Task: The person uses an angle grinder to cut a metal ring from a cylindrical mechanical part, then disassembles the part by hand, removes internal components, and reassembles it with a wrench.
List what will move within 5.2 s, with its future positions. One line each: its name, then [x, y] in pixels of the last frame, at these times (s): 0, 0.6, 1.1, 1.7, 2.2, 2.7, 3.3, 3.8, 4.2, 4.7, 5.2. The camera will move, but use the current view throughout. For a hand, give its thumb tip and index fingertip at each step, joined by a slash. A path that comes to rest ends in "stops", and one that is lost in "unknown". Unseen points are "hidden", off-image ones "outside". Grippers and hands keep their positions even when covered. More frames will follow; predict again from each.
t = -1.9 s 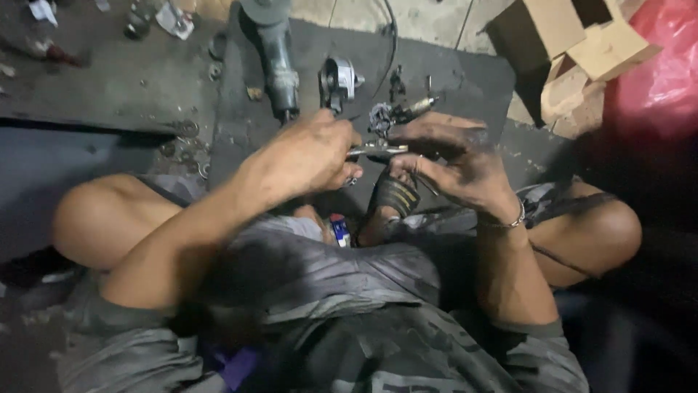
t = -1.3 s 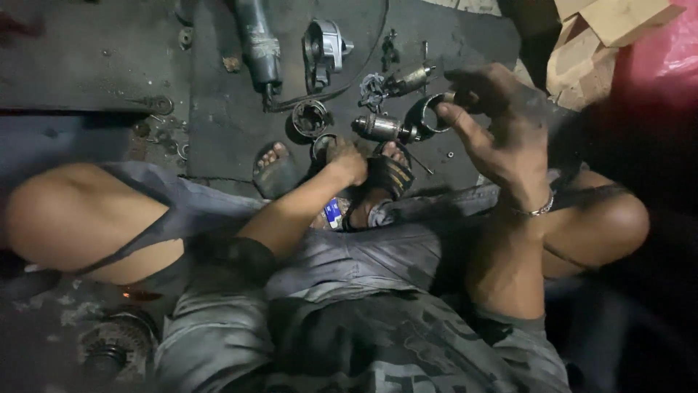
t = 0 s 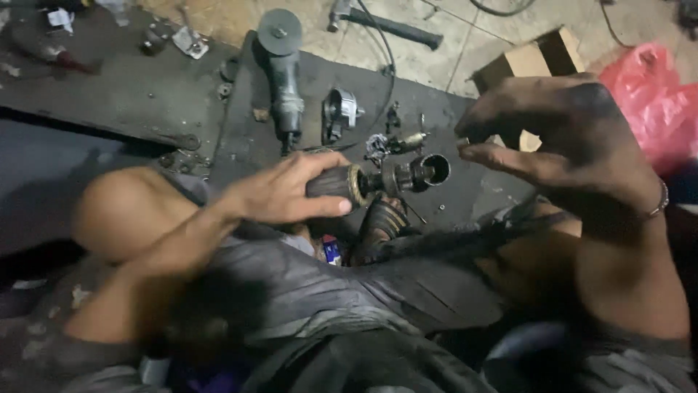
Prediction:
starter motor armature with pinion gear: hidden [247, 89] [253, 121] [233, 64] [261, 110] [252, 98] [249, 97] [256, 73] [237, 52] [265, 109] [233, 135]
small brass bushing: [462, 142] [393, 159] [389, 172] hidden hidden hidden hidden hidden hidden [377, 172] [373, 182]
left hand: [346, 209]/[355, 188] [319, 203]/[327, 197] [314, 208]/[320, 205] [317, 221]/[324, 181] [324, 227]/[324, 185] [329, 218]/[328, 184] [336, 215]/[334, 216] [322, 210]/[332, 226] [337, 217]/[335, 182] [308, 204]/[327, 204] [308, 224]/[331, 188]
right hand: [463, 164]/[463, 136] [404, 171]/[395, 155] [398, 188]/[396, 166] [392, 180]/[400, 183] [387, 188]/[400, 198] [391, 182]/[393, 193] [384, 182]/[390, 198] [415, 181]/[403, 175] [395, 170]/[389, 183] [386, 169]/[392, 190] [290, 282]/[297, 250]

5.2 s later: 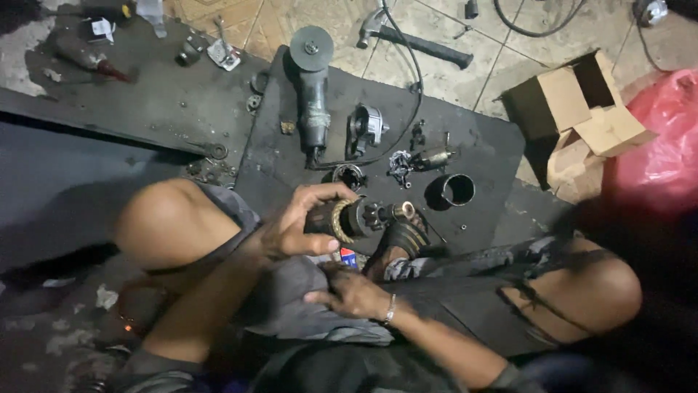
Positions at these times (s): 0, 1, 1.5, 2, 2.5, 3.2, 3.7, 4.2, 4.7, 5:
starter motor armature with pinion gear: [347, 221] [328, 191] [323, 190] [325, 195] [338, 199] [343, 199] [352, 197] stops
small brass bushing: [406, 209] [381, 175] [369, 158] [368, 173] [376, 180] [389, 174] [398, 178] [401, 174] [394, 171] [391, 170]
metal pliers: hidden hidden hidden [430, 167] [460, 191] [424, 182] [421, 195] stops
left hand: [339, 247]/[362, 210] [332, 223]/[331, 207] [331, 218]/[332, 171] [326, 225]/[335, 181] [331, 223]/[355, 194] [340, 223]/[356, 194] [354, 222]/[358, 186] [362, 230]/[356, 180] [355, 224]/[366, 198] [354, 224]/[360, 197]
right hand: [310, 297]/[317, 264] [421, 166]/[418, 182] [373, 207]/[383, 220] [426, 177]/[442, 156] [473, 230]/[417, 165] [433, 210]/[430, 170] [421, 230]/[413, 170] [415, 215]/[419, 197] [426, 213]/[431, 189] [437, 223]/[440, 197]

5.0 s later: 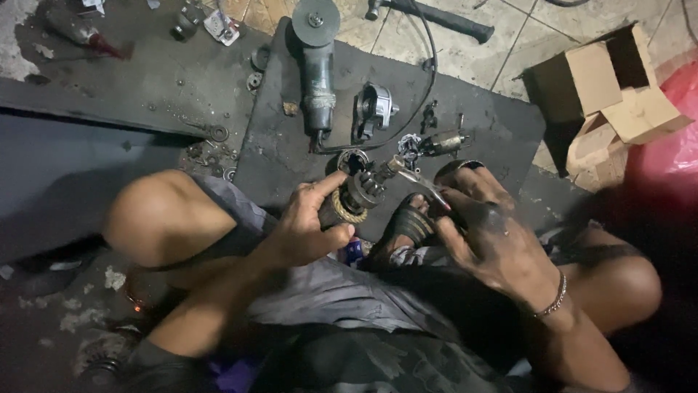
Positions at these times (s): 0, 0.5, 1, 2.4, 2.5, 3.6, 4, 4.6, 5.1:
starter motor armature with pinion gear: [350, 202] [350, 204] [348, 204] [351, 217] [349, 225] [344, 254] [355, 222] [357, 231] [355, 212]
left hand: [351, 230]/[359, 197] [352, 233]/[346, 176] [353, 238]/[340, 180] [354, 254]/[358, 202] [354, 258]/[359, 204] [342, 266]/[351, 254] [357, 252]/[355, 231] [364, 265]/[360, 202] [364, 246]/[366, 198]
right hand: [443, 224]/[447, 194] [432, 224]/[444, 205] [423, 224]/[431, 209] [414, 208]/[408, 185] [419, 213]/[417, 194] [419, 238]/[410, 239] [429, 197]/[418, 222] [405, 202]/[410, 226] [396, 184]/[400, 185]

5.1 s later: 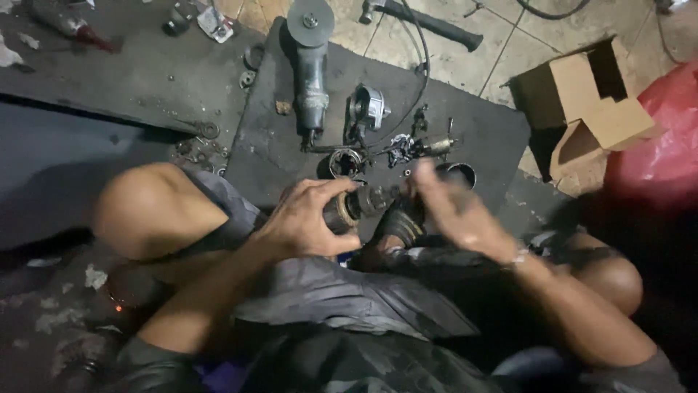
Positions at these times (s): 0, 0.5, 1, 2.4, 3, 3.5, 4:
starter motor armature with pinion gear: [349, 207] [349, 215] [343, 226] [357, 220] [357, 204] [356, 204] [356, 197]
left hand: [357, 241]/[360, 194] [352, 246]/[359, 220] [346, 257]/[358, 212] [368, 236]/[361, 189] [370, 239]/[364, 191] [366, 226]/[361, 183] [367, 227]/[360, 177]
right hand: [391, 180]/[393, 181] [407, 205]/[405, 196] [408, 215]/[412, 222] [410, 199]/[409, 216] [402, 196]/[418, 225] [392, 189]/[399, 203] [407, 185]/[409, 198]

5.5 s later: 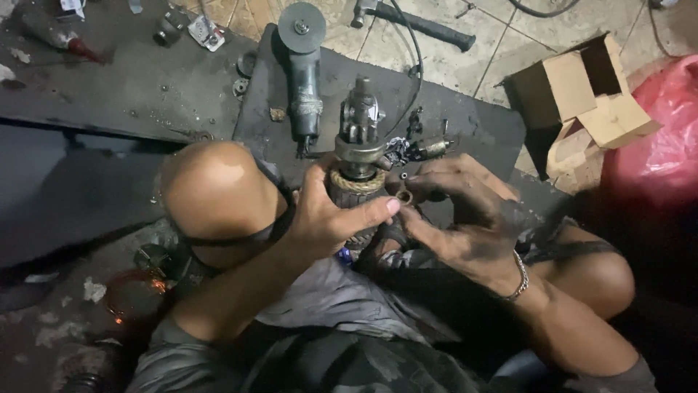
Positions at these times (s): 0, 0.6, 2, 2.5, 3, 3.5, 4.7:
starter motor armature with pinion gear: [358, 169] [341, 180] [336, 188] [338, 200] [339, 196] [356, 222] [359, 240]
small brass bushing: [405, 198] [391, 199] hidden [433, 254] [425, 232] [430, 179] [423, 217]
left hand: [387, 197]/[353, 165] [383, 213]/[373, 179] [375, 224]/[360, 180] [368, 230]/[358, 210] [369, 231]/[361, 199] [375, 252]/[364, 225] [360, 277]/[373, 237]
right hand: [398, 202]/[411, 177] [414, 216]/[422, 199] [392, 220]/[382, 206] [421, 276]/[452, 244] [488, 273]/[450, 235] [428, 198]/[427, 171] [447, 231]/[442, 212]

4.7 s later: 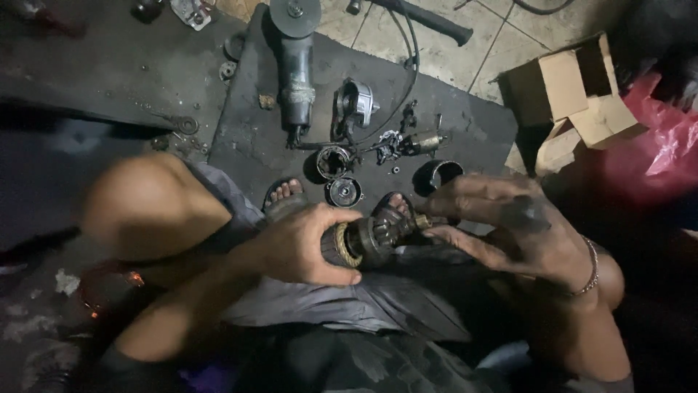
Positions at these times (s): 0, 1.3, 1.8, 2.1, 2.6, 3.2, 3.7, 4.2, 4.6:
starter motor armature with pinion gear: [354, 242] [344, 234] [350, 237] [354, 270] [351, 264] [350, 244] [347, 233] [342, 238] [346, 230]
small brass bushing: [422, 222] [399, 219] hidden hidden hidden hidden [403, 219] [409, 221] hidden
left hand: [356, 282]/[368, 240] [341, 269]/[345, 211] [357, 264]/[359, 212] [352, 308]/[362, 268] [356, 271]/[361, 210] [347, 278]/[362, 231] [353, 262]/[360, 216] [338, 267]/[349, 221] [346, 260]/[352, 207]
right hand: [446, 236]/[442, 217] [407, 229]/[405, 225] [404, 214]/[414, 240] [416, 254]/[429, 256] [412, 261]/[418, 255] [403, 238]/[407, 224] [409, 231]/[413, 227] [427, 234]/[431, 227] [406, 224]/[411, 227]

